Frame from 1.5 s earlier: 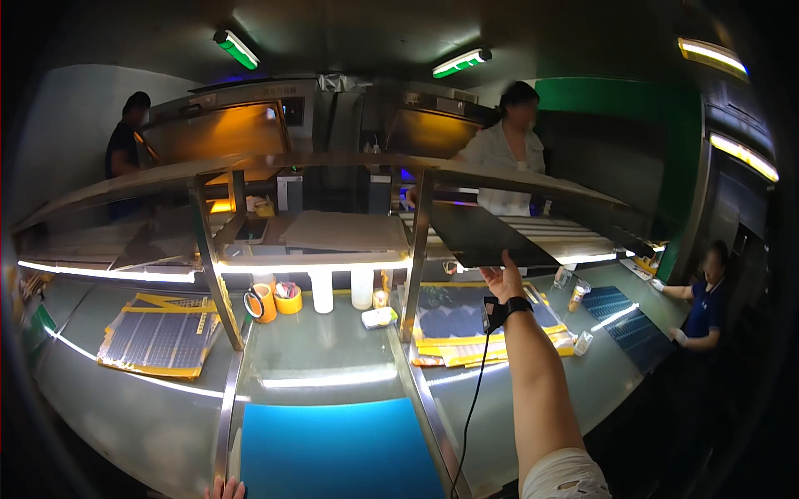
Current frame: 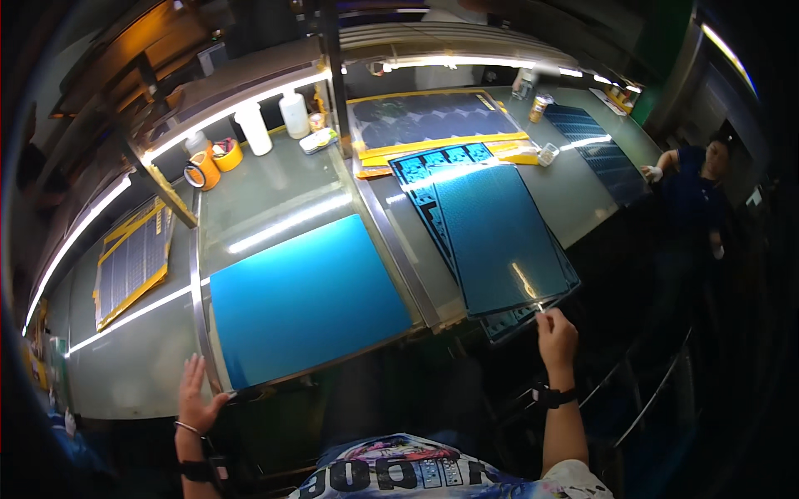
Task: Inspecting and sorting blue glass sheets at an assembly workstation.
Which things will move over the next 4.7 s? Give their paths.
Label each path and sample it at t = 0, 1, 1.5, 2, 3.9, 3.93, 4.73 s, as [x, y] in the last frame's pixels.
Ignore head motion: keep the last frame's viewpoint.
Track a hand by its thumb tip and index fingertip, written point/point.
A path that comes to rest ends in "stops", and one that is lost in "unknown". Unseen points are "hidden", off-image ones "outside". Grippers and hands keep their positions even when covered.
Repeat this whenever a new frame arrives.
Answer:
plain blue sheet: [499, 237] [490, 248] [543, 204] [481, 262] [480, 249] stops
clear patterned film with black border: hidden hidden hidden [481, 265] [300, 304] stops
left hand: [230, 398]/[202, 359] [416, 347]/[419, 321] [418, 323]/[419, 299] [463, 314]/[460, 280] [221, 310]/[226, 311] [220, 311]/[225, 312] [231, 287]/[214, 282]
right hand: [529, 319]/[538, 319] [463, 340]/[470, 318] [612, 243]/[614, 236] [523, 331]/[534, 314] [413, 325]/[422, 324] [413, 326]/[422, 325] [421, 328]/[428, 314]

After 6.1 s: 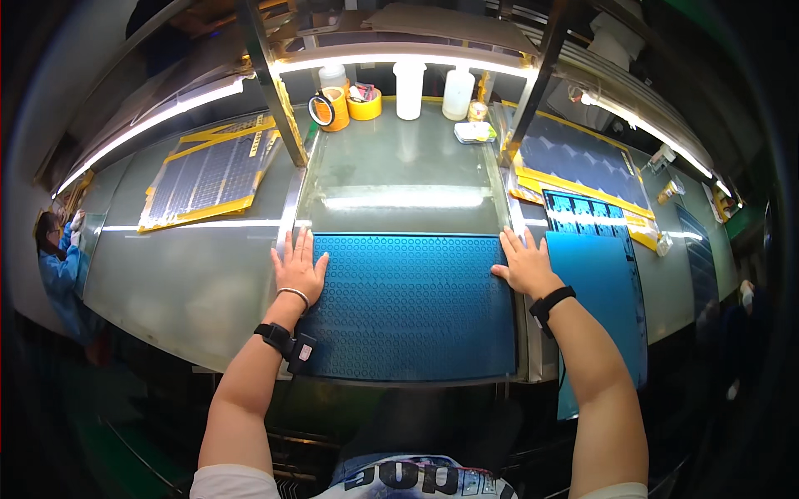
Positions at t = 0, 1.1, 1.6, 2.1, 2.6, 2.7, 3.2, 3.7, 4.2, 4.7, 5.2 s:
plain blue sheet: [406, 306] [404, 324] [419, 325] [413, 314] stops
plain blue sheet: [602, 306] [602, 306] [602, 306] [583, 313] [582, 324] [584, 335] [593, 334] [584, 327] [582, 308] [590, 314] [590, 314]
clear patterned film with black border: [406, 306] [400, 327] hidden hidden hidden hidden hidden hidden hidden hidden hidden
clear patterned film with black border: hidden hidden hidden hidden hidden hidden [592, 333] [582, 325] [683, 267] [503, 304] [425, 315]
left hand: [323, 257]/[307, 234] [290, 364]/[296, 379] [389, 369]/[378, 319] [389, 358]/[371, 311] [397, 362]/[402, 307] [430, 377]/[443, 329] [554, 324]/[582, 337] [529, 315]/[557, 325] [564, 324]/[544, 325] [377, 267]/[407, 282] [302, 348]/[298, 346]
right hand: [495, 271]/[505, 237] [518, 381]/[504, 369] [584, 289]/[595, 273] [613, 378]/[604, 390] [612, 386]/[607, 388] [617, 398]/[614, 397] [561, 426]/[574, 410] [555, 409]/[558, 408] [729, 382]/[729, 375] [553, 397]/[558, 384] [507, 394]/[513, 397]

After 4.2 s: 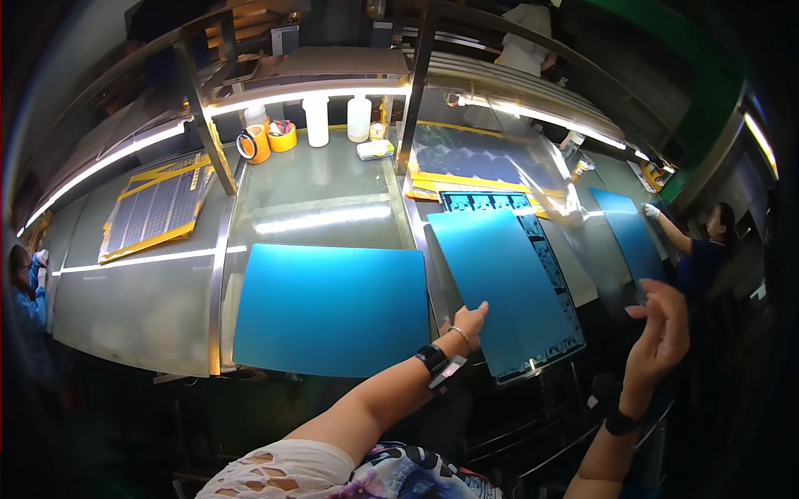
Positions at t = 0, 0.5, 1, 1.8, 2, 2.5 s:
clear patterned film with black border: [549, 206] [412, 288] [340, 304] [332, 309] [332, 308] [327, 299]
left hand: [482, 302]/[467, 308] [290, 262]/[319, 275] [242, 344]/[239, 344] [233, 352]/[231, 353] [234, 351]/[233, 353] [240, 351]/[234, 349]
right hand: [653, 298]/[649, 291] [480, 366]/[483, 354] [435, 370]/[441, 373] [432, 370]/[441, 373] [433, 371]/[442, 373] [440, 368]/[447, 371]

